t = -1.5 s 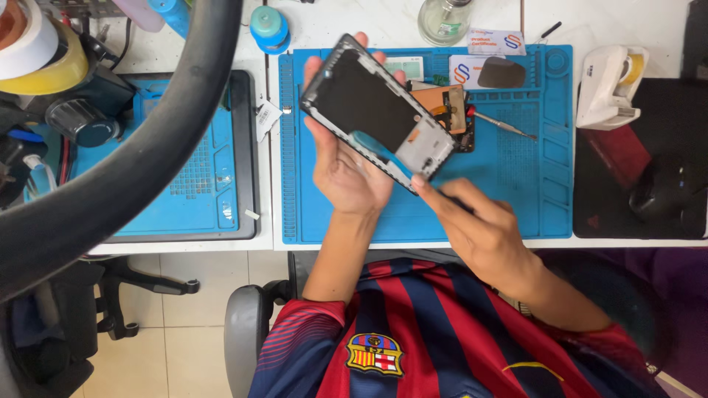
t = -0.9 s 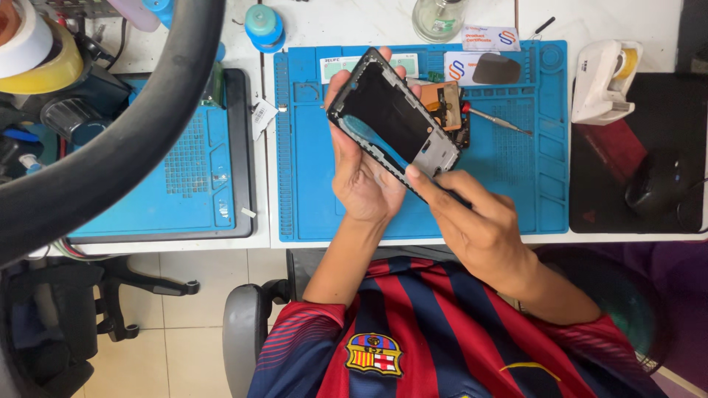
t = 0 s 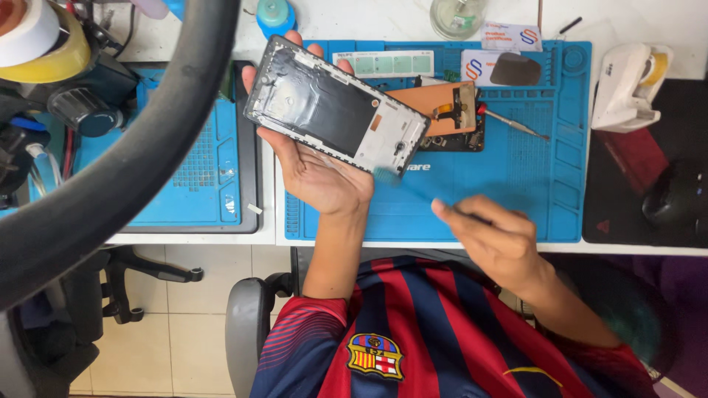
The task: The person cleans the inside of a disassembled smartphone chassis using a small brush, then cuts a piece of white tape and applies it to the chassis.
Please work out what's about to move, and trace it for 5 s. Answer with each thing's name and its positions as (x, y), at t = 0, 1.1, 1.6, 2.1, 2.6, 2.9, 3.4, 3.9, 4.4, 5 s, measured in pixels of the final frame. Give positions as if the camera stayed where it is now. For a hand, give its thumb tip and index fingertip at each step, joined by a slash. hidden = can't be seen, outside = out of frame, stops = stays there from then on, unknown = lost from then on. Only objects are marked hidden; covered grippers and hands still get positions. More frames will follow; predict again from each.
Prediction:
smartphone chassis: (336, 112) (340, 110) (344, 108) (350, 110) (349, 116) (344, 121) (336, 127) (337, 131) (342, 133) (365, 138)
blue toothbrush: (437, 202) (467, 197) (449, 204) (455, 197) (527, 2) outside (472, 199) (486, 172) (479, 171) (481, 177)
left hand: (255, 127)/(252, 72) (256, 124)/(254, 69) (258, 119)/(258, 63) (263, 116)/(266, 60) (264, 118)/(278, 60) (255, 131)/(270, 67) (249, 157)/(251, 93) (250, 160)/(255, 98) (258, 150)/(268, 91) (282, 149)/(300, 95)
right hand: (455, 217)/(441, 201) (485, 203)/(469, 191) (480, 208)/(461, 197) (491, 206)/(466, 195) (545, 42)/(530, 12) (555, 38)/(544, 8) (490, 205)/(480, 195) (497, 195)/(486, 180) (491, 186)/(484, 171) (495, 193)/(490, 180)

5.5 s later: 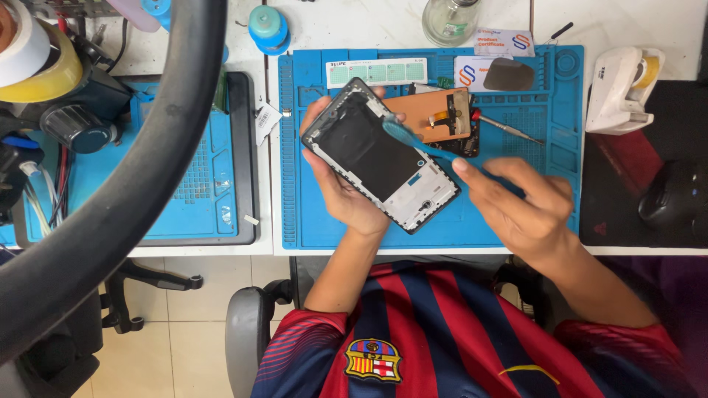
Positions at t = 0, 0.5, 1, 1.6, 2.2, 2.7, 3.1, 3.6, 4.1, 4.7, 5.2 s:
smartphone chassis: (379, 155) (393, 158) (402, 164) (413, 197) (410, 198) (415, 200) (410, 199) (415, 199) (396, 196) (410, 200) (407, 198)
blue toothbrush: (454, 158) (467, 159) (479, 161) (520, 135) (523, 131) (519, 143) (524, 140) (497, 142) (450, 136) (456, 141) (472, 137)
left hand: (302, 152)/(330, 104) (320, 150)/(354, 104) (334, 142)/(377, 106) (357, 140)/(429, 119) (357, 147)/(423, 118) (361, 148)/(432, 119) (358, 147)/(425, 112) (366, 145)/(433, 114) (346, 137)/(415, 113) (366, 150)/(440, 139) (361, 137)/(434, 119)
right hand: (476, 177)/(463, 162) (492, 174)/(475, 162) (502, 177)/(485, 163) (552, 146)/(523, 140) (574, 143)/(531, 129) (559, 154)/(526, 151) (563, 144)/(517, 140) (533, 151)/(500, 147) (492, 139)/(461, 136) (496, 149)/(471, 142) (518, 152)/(483, 142)

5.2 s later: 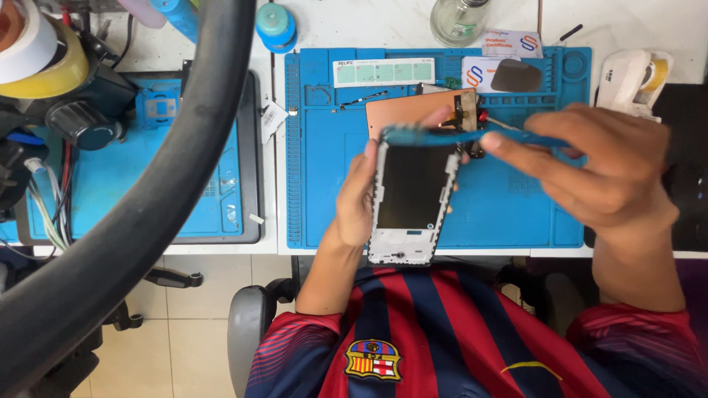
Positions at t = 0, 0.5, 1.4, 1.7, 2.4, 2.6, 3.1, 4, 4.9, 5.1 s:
smartphone chassis: (413, 197) (395, 193) (401, 169) (398, 163) (376, 146) (376, 147) (361, 137) (345, 140) (336, 153) (345, 155)
blue toothbrush: (479, 136) (513, 137) (421, 157) (417, 166) (427, 197) (442, 197) (460, 233) (462, 228) (501, 189) (494, 186)
left hand: (368, 135)/(440, 118) (342, 132)/(413, 103) (319, 115)/(404, 76) (296, 120)/(394, 72) (303, 103)/(359, 62) (298, 104)/(352, 61) (277, 110)/(328, 58) (256, 128)/(294, 66) (238, 148)/(282, 85) (245, 147)/(293, 81)
right hand: (524, 153)/(490, 142) (560, 150)/(521, 141) (471, 176)/(428, 155) (467, 190)/(428, 167) (486, 229)/(440, 201) (505, 238)/(455, 208) (526, 251)/(466, 230) (510, 249)/(462, 225) (527, 205)/(516, 195) (520, 200)/(508, 188)

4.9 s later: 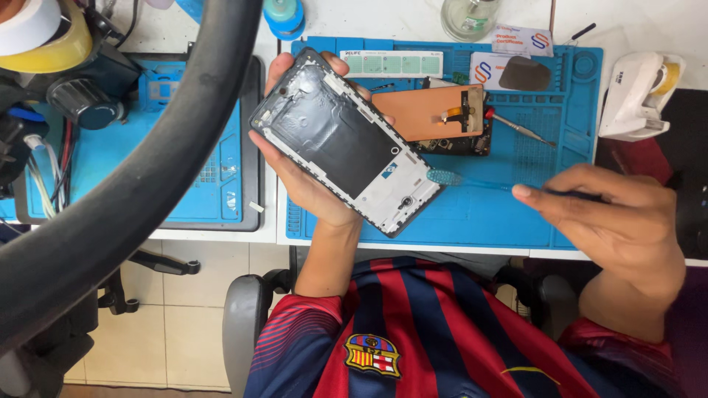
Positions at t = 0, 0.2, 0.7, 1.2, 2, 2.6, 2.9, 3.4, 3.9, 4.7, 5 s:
smartphone chassis: (346, 142) (355, 145) (388, 157) (403, 175) (404, 170) (406, 173) (396, 168) (398, 171) stops
blue toothbrush: (510, 188) (504, 184) (510, 145) (512, 145) (505, 144) (504, 148) (498, 159) (495, 167) (497, 157) (494, 133) (477, 142)
left hand: (247, 132)/(295, 69) (255, 131)/(306, 66) (302, 121)/(375, 80) (331, 126)/(412, 79) (333, 138)/(410, 77) (334, 128)/(410, 77) (323, 122)/(401, 77) (329, 115)/(405, 75) (335, 111)/(416, 79) (339, 105)/(416, 74) (336, 109)/(410, 72)
right hand: (536, 205)/(526, 194) (529, 200)/(518, 187) (532, 168)/(518, 156) (544, 155)/(524, 147) (536, 159)/(514, 147) (533, 175)/(512, 157) (526, 183)/(507, 165) (528, 199)/(507, 173) (526, 184)/(507, 158) (519, 173)/(506, 147) (487, 175)/(484, 152)

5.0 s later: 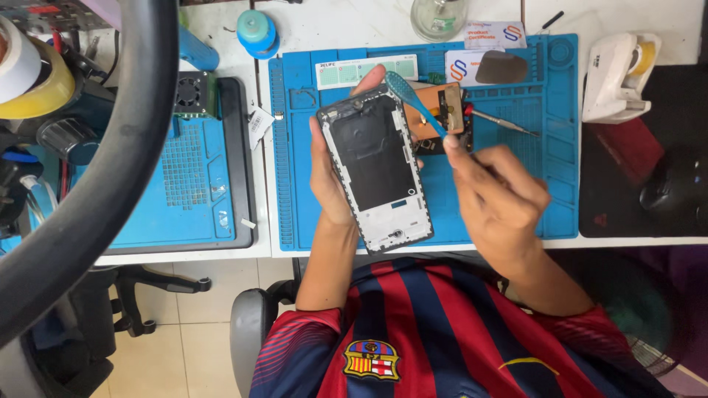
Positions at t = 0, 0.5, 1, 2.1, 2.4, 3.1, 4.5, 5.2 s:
smartphone chassis: (375, 169) (376, 174) (380, 179) (385, 179) (396, 184) (370, 169) (394, 180) (380, 175)
blue toothbrush: (445, 134) (422, 160) (439, 150) (434, 157) (441, 154) (434, 104) (453, 113) (476, 122)
left hand: (302, 116)/(372, 73) (313, 124)/(382, 87) (320, 128)/(394, 91) (326, 129)/(398, 101) (342, 128)/(413, 112) (311, 110)/(376, 72) (347, 117)/(410, 96) (328, 120)/(399, 92)
right hand: (460, 165)/(451, 143) (443, 176)/(434, 160) (447, 169)/(443, 154) (451, 167)/(444, 157) (461, 164)/(452, 154) (454, 112)/(442, 108) (475, 119)/(459, 118) (494, 123)/(482, 124)

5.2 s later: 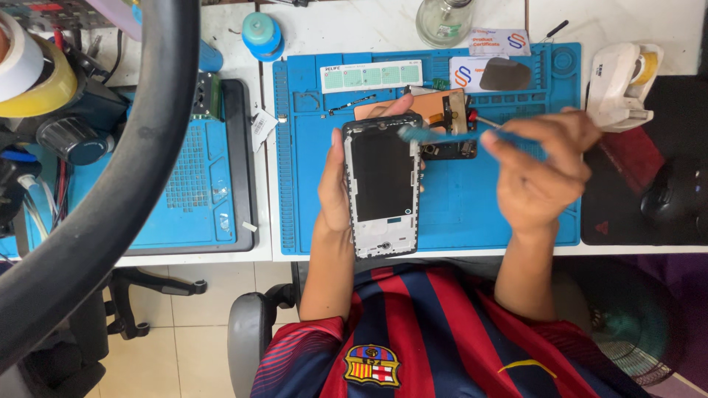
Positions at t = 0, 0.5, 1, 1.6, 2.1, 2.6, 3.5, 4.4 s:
smartphone chassis: (383, 185) (376, 183) (392, 182) (384, 180) (391, 178) (385, 183) (388, 188) (382, 161)
blue toothbrush: (478, 135) (462, 145) (442, 146) (420, 161) (426, 145) (486, 117) (469, 115) (497, 121)
left hand: (333, 129)/(402, 102) (322, 125)/(396, 95) (341, 127)/(404, 102) (301, 139)/(387, 79) (293, 148)/(397, 83) (305, 143)/(394, 82) (326, 131)/(401, 86) (298, 152)/(338, 95)
right hand: (496, 136)/(484, 137) (483, 146)/(470, 145) (463, 141)/(449, 144) (446, 159)/(426, 158) (456, 154)/(431, 151) (501, 123)/(485, 122) (482, 123)/(468, 120) (491, 148)/(507, 121)

